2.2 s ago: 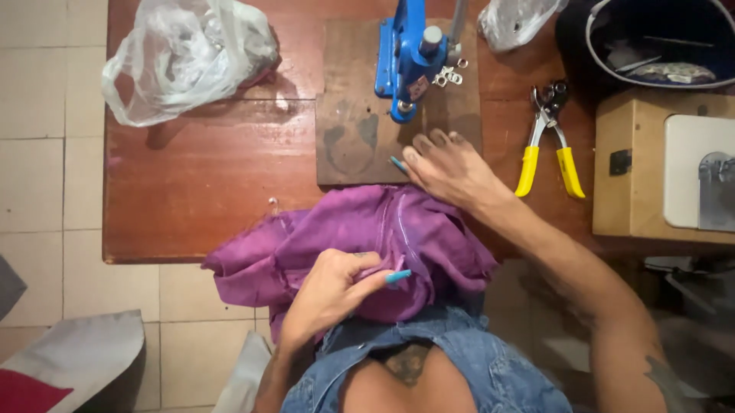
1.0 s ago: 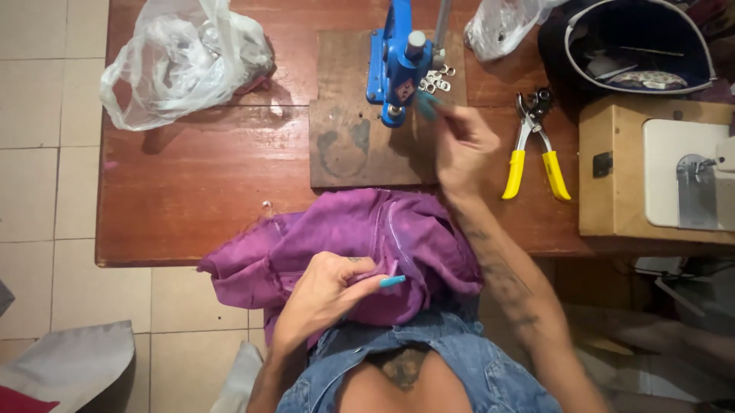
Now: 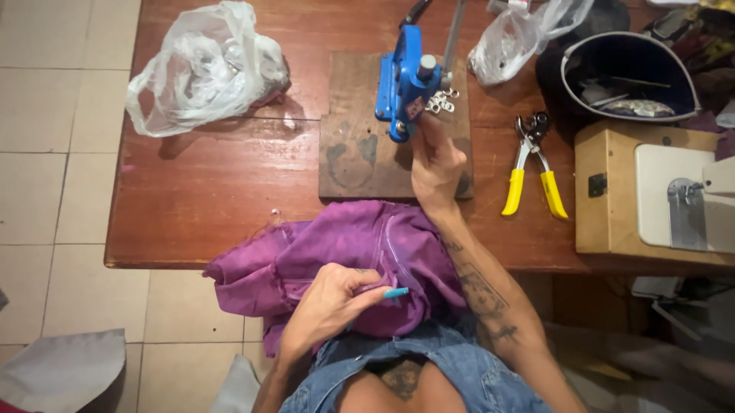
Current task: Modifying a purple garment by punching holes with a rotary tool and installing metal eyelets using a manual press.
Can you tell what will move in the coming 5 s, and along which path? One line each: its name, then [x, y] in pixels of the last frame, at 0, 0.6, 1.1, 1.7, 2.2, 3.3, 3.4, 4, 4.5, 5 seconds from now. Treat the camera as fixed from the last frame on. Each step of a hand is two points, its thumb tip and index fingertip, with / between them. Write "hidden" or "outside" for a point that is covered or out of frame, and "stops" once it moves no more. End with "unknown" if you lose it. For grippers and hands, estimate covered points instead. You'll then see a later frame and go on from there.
purple garment: [350, 258] [348, 256] [368, 273] [373, 262] [376, 247] [371, 242] [373, 244] [373, 242] [372, 237] [379, 234]
left hand: [395, 292]/[376, 303] [392, 290]/[362, 302] [393, 228]/[387, 243] [389, 205]/[387, 222] [387, 135]/[387, 148] [383, 121]/[379, 130] [381, 125]/[382, 131] [413, 126]/[417, 107] [405, 127]/[413, 102] [405, 130]/[407, 101]
right hand: [416, 130]/[421, 118] [398, 133]/[425, 104] [418, 226]/[415, 239] [427, 191]/[419, 199] [429, 118]/[427, 131] [412, 115]/[421, 121] [413, 116]/[423, 120] [412, 112]/[419, 113] [419, 105]/[429, 93] [423, 109]/[443, 99]

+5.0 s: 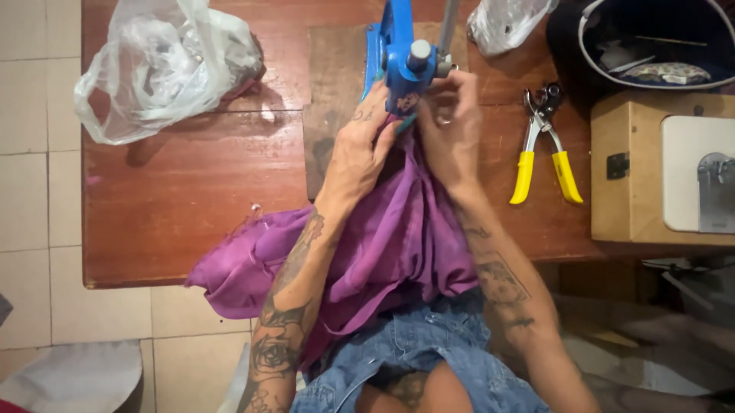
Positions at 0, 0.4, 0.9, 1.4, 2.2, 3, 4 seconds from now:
small clear bag of eyelets: [501, 25] [501, 25] [501, 13] [503, 3] stops
right hand: [415, 98]/[438, 83] [463, 64]/[494, 66] [442, 68]/[450, 28] [453, 78]/[483, 86] [471, 81]/[481, 90] [449, 82]/[454, 61] [440, 102]/[445, 96]

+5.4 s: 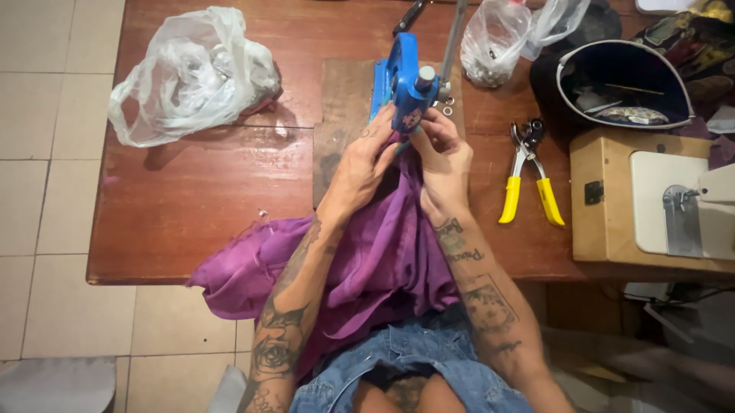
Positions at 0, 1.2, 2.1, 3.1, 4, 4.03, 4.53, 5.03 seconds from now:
left hand: [400, 143]/[406, 113] [400, 147]/[406, 113] [390, 129]/[403, 116] [391, 134]/[405, 118] [386, 137]/[403, 118] [386, 137]/[403, 119] [387, 136]/[400, 117] [379, 154]/[394, 119]
right hand: [408, 123]/[413, 120] [407, 135]/[410, 125] [403, 123]/[426, 112] [399, 139]/[401, 127] stops

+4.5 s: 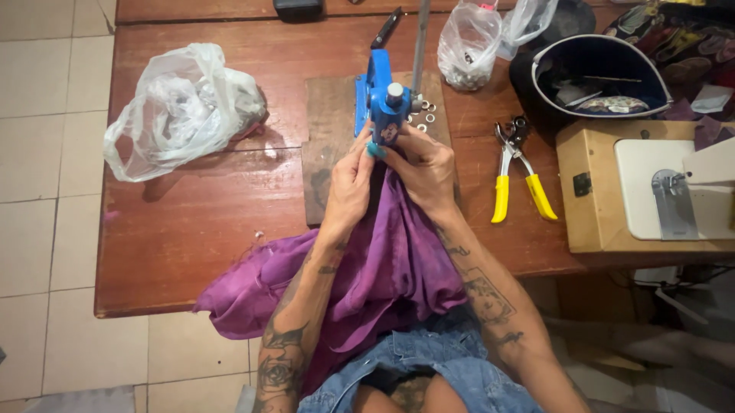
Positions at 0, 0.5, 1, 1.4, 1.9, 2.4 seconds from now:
purple garment: [367, 275] [368, 271] [365, 268] [366, 270] [362, 288] [368, 299]
metal lever of the blue press: [421, 46] [421, 46] [421, 46] [421, 46] [421, 46] [431, 59]
left hand: [370, 150]/[382, 130] [363, 169]/[374, 133] [351, 171]/[367, 144] [347, 169]/[363, 142] unknown
right hand: [380, 152]/[387, 139] [376, 153]/[381, 142] [377, 153]/[381, 144] [383, 158]/[395, 153] [380, 161]/[389, 155] [376, 169]/[384, 150]

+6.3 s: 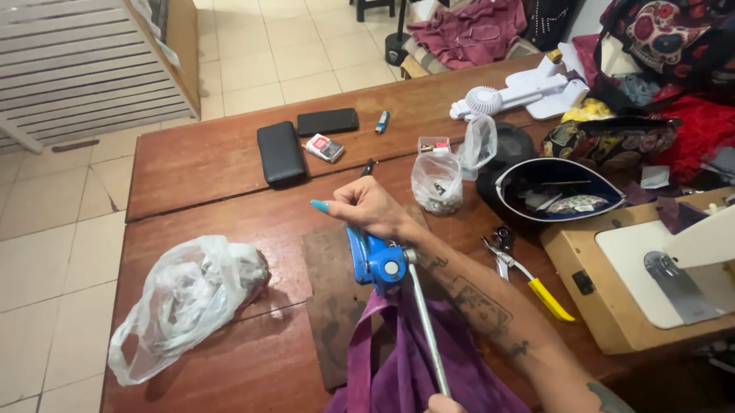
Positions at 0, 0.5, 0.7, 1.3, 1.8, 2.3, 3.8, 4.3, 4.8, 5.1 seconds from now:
purple garment: [402, 365] [402, 365] [402, 365] [402, 365] outside outside outside outside outside outside
silver metal eyelet: hidden hidden hidden [381, 331] [413, 366] outside outside outside [475, 409] [475, 409]
right hand: [322, 210]/[351, 224] [321, 211]/[350, 226] [318, 208]/[351, 222] [379, 237]/[376, 217] [414, 338]/[411, 329] [463, 401]/[454, 401] outside [531, 409]/outside [510, 393]/[494, 396] [509, 400]/[484, 391]

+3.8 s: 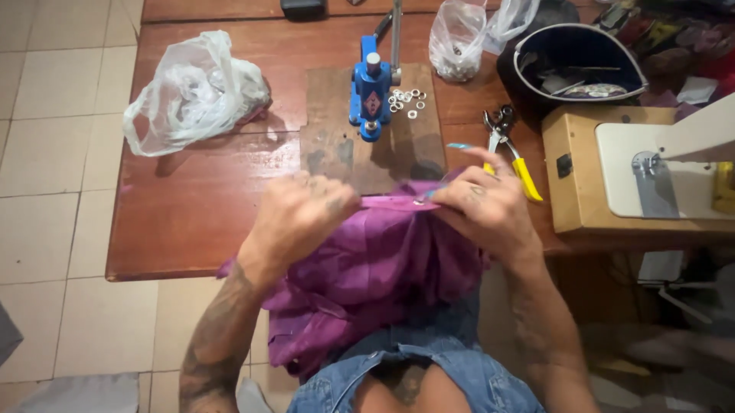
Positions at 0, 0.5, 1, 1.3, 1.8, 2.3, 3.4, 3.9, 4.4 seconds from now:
purple garment: [367, 270] [371, 249] [370, 239] [376, 231] [376, 233] [373, 249] [370, 234] stops
silver metal eyelet: [419, 202] [419, 197] [419, 185] [418, 183] [419, 182] [418, 189] hidden hidden hidden
left hand: [357, 197]/[347, 202] [323, 205]/[322, 213] [331, 188]/[329, 196] [337, 182]/[340, 178] [336, 194]/[340, 185] [341, 189]/[340, 185] [365, 198]/[352, 191] [371, 206]/[354, 203] [369, 207]/[352, 204]
right hand: [425, 202]/[431, 197] [462, 177]/[446, 198] [451, 172]/[439, 181] [447, 171]/[430, 168] [438, 178]/[434, 170] [430, 175]/[424, 173] [436, 93]/[449, 69] [405, 91]/[413, 78] [421, 69]/[420, 67]

